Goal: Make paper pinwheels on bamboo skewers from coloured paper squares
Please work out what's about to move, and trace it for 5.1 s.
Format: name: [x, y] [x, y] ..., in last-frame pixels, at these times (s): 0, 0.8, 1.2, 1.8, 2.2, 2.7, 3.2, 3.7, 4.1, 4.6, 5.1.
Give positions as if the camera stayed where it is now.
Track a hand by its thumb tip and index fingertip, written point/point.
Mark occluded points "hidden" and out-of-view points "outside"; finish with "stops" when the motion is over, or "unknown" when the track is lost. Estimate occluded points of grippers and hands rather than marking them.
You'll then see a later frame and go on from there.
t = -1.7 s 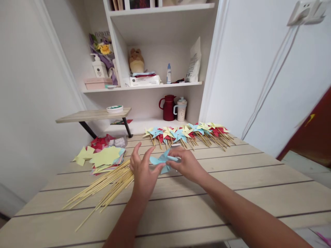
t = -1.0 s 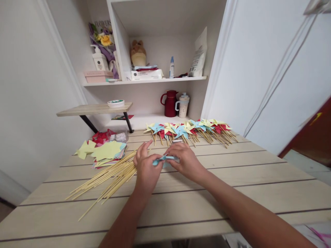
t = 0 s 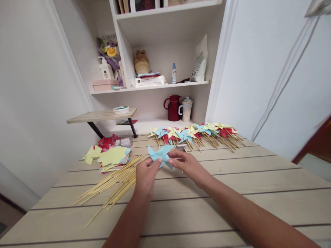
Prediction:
light blue paper pinwheel: [161, 156] [167, 157] [169, 158] [168, 159] [165, 158] [155, 153] stops
small metal pin: [183, 172] [183, 172] [183, 172] [183, 172] [183, 172] [183, 172] [183, 172] [183, 172] [183, 174] [179, 166] [178, 166]
left hand: [164, 159]/[162, 156] [168, 162]/[167, 159] [169, 162]/[168, 159] [169, 162]/[168, 160] [166, 161]/[165, 159] [157, 156]/[155, 155] [158, 156]/[157, 155] [158, 157]/[157, 156] [158, 157]/[156, 155] stops
right hand: [168, 161]/[166, 157] [169, 162]/[173, 165] [173, 162]/[176, 165] [174, 162]/[176, 165] [172, 161]/[172, 162] [185, 160]/[185, 162] [186, 172]/[183, 170] [187, 174]/[186, 175] [185, 176]/[185, 174] [183, 166]/[181, 167] [180, 166]/[177, 163]

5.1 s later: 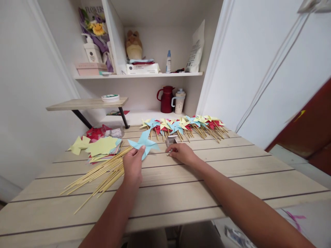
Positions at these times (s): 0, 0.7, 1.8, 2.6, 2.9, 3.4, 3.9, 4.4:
light blue paper pinwheel: [144, 144] [143, 144] [145, 144] [156, 145] [156, 145] [157, 145] [157, 147] [157, 148]
small metal pin: [168, 155] [168, 154] [167, 148] [161, 150] stops
left hand: [146, 146]/[145, 146] [147, 146]/[145, 146] [147, 146]/[146, 146] [155, 148]/[156, 147] [155, 149]/[156, 148] [157, 149]/[158, 148] stops
right hand: [170, 155]/[168, 153] [170, 155]/[169, 155] [166, 148]/[167, 150] [162, 149]/[161, 150] stops

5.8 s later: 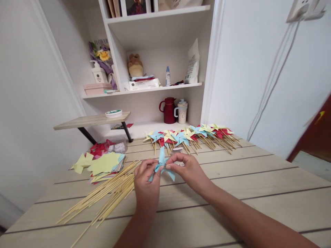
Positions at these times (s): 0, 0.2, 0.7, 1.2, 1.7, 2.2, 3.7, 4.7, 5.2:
right hand: [167, 165]/[169, 167] [167, 167]/[172, 158] [166, 168]/[163, 155] [166, 168]/[163, 159] [165, 170]/[168, 165] [164, 169]/[166, 168] [165, 168]/[162, 166] [166, 166]/[162, 157] [165, 164]/[162, 162]

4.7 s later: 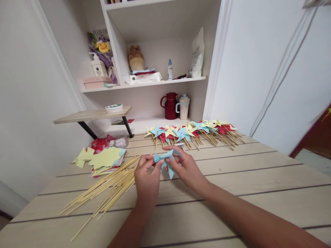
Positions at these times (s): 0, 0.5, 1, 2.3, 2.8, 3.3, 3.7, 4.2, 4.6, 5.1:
light blue paper pinwheel: [165, 161] [162, 156] [165, 156] [170, 164] [171, 170] [171, 167] [176, 156] [171, 161] [173, 159] [171, 161]
left hand: [161, 161]/[163, 162] [160, 159]/[161, 159] [163, 160]/[164, 159] [157, 166]/[167, 164] [162, 167]/[170, 166] [161, 165]/[170, 160] [111, 148]/[113, 143] [112, 178]/[115, 179] [121, 190]/[125, 193] [117, 196]/[118, 194]
right hand: [167, 161]/[163, 152] [167, 159]/[164, 156] [167, 163]/[168, 154] [172, 161]/[176, 148] [172, 165]/[172, 165] [175, 159]/[172, 161] [183, 150]/[179, 152] [179, 156]/[175, 159] stops

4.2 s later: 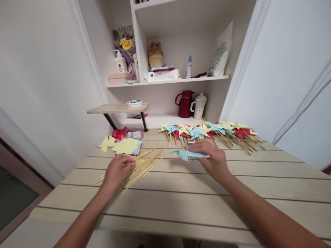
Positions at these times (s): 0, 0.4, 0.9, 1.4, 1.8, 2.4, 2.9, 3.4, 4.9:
light blue paper pinwheel: [186, 155] [188, 154] [186, 155] [186, 154] [185, 154] [195, 153] [195, 153] [196, 153] [198, 155]
bamboo skewer: hidden hidden hidden [145, 174] [151, 178] [169, 147] [172, 148] [177, 151] [178, 151]
left hand: [133, 162]/[135, 164] [140, 173]/[143, 176] [136, 177]/[137, 176] [136, 173]/[138, 178] [141, 166]/[143, 169] [173, 146]/[172, 143] [176, 147]/[176, 144] [178, 149]/[178, 144] [180, 149]/[181, 150]
right hand: [194, 152]/[191, 154] [194, 152]/[191, 152] [192, 153]/[190, 154] [193, 153]/[190, 153] [193, 152]/[189, 153] [203, 148]/[199, 149] [206, 149]/[201, 151] [206, 149]/[204, 150] [211, 150]/[205, 152]

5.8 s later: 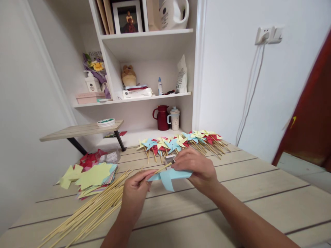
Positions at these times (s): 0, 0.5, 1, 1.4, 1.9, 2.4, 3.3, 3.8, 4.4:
left hand: [153, 176]/[156, 171] [151, 180]/[158, 171] [151, 176]/[156, 171] [151, 179]/[158, 172] [153, 176]/[156, 173] [152, 170]/[151, 186] [153, 174]/[155, 171] [152, 176]/[157, 172] [152, 178]/[157, 174]

